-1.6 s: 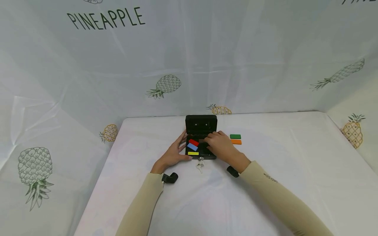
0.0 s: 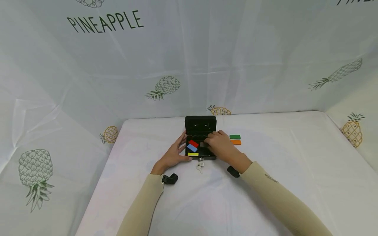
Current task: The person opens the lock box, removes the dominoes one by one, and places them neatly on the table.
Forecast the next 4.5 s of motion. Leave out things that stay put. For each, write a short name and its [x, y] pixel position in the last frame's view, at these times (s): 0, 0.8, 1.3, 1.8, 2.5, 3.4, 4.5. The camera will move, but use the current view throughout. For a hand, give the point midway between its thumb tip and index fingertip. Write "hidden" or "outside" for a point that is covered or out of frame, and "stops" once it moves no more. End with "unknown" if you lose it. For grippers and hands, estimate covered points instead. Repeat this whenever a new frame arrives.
brown domino: [204, 144] [228, 143] [235, 147] stops
right hand: [208, 147] [233, 146] [241, 151] [242, 151] [241, 149] [206, 153] [195, 155]

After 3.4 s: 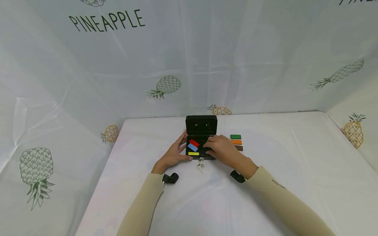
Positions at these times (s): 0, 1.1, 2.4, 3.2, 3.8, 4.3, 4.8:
yellow domino: [194, 154] [193, 154] [195, 151] [209, 144] [228, 145] [236, 150] [238, 153]
right hand: [207, 153] [196, 155] [198, 153] [213, 147] [233, 148] [241, 153] [243, 156]

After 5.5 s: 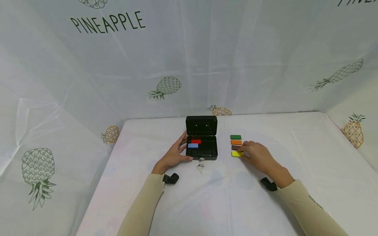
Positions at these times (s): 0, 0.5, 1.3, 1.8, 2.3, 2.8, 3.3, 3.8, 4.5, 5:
blue domino: [193, 146] [193, 146] [193, 146] [193, 146] [193, 146] [193, 146] [194, 148] [195, 149] [197, 148] [206, 146]
right hand: [242, 157] [242, 157] [221, 152] [207, 150] [198, 149] [195, 148] [194, 150] [196, 151] [198, 150] [208, 148]

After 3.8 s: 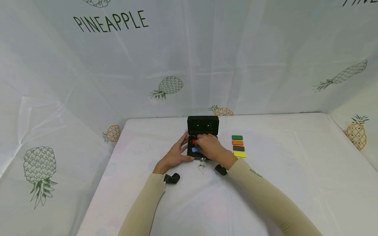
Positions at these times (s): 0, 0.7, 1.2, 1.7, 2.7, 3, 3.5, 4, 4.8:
blue domino: [197, 149] [198, 148] [208, 146] [220, 146] [237, 157] [239, 159] [239, 161] [239, 160] hidden
right hand: [197, 151] [199, 150] [210, 149] [223, 149] [241, 160] [243, 162] [244, 164] [243, 163] [230, 155]

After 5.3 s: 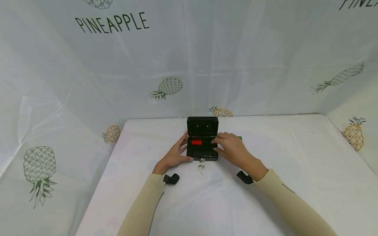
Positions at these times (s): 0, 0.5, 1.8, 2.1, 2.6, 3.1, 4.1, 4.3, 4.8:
red domino: [197, 142] [197, 142] [196, 142] [196, 145] [196, 146] [200, 145] [225, 149] [229, 151] [237, 160]
right hand: [215, 148] [206, 144] [199, 147] [198, 147] [198, 148] [203, 147] [230, 153] [235, 157] [243, 164]

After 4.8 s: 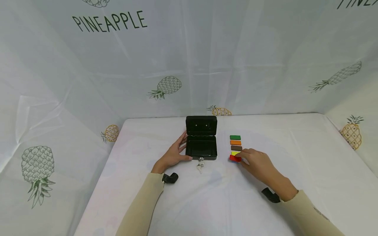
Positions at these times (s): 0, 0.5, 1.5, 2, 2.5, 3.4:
red domino: [236, 159] [237, 164] [237, 166] stops
right hand: [242, 163] [244, 169] [243, 172] [243, 172] [246, 171] [263, 162]

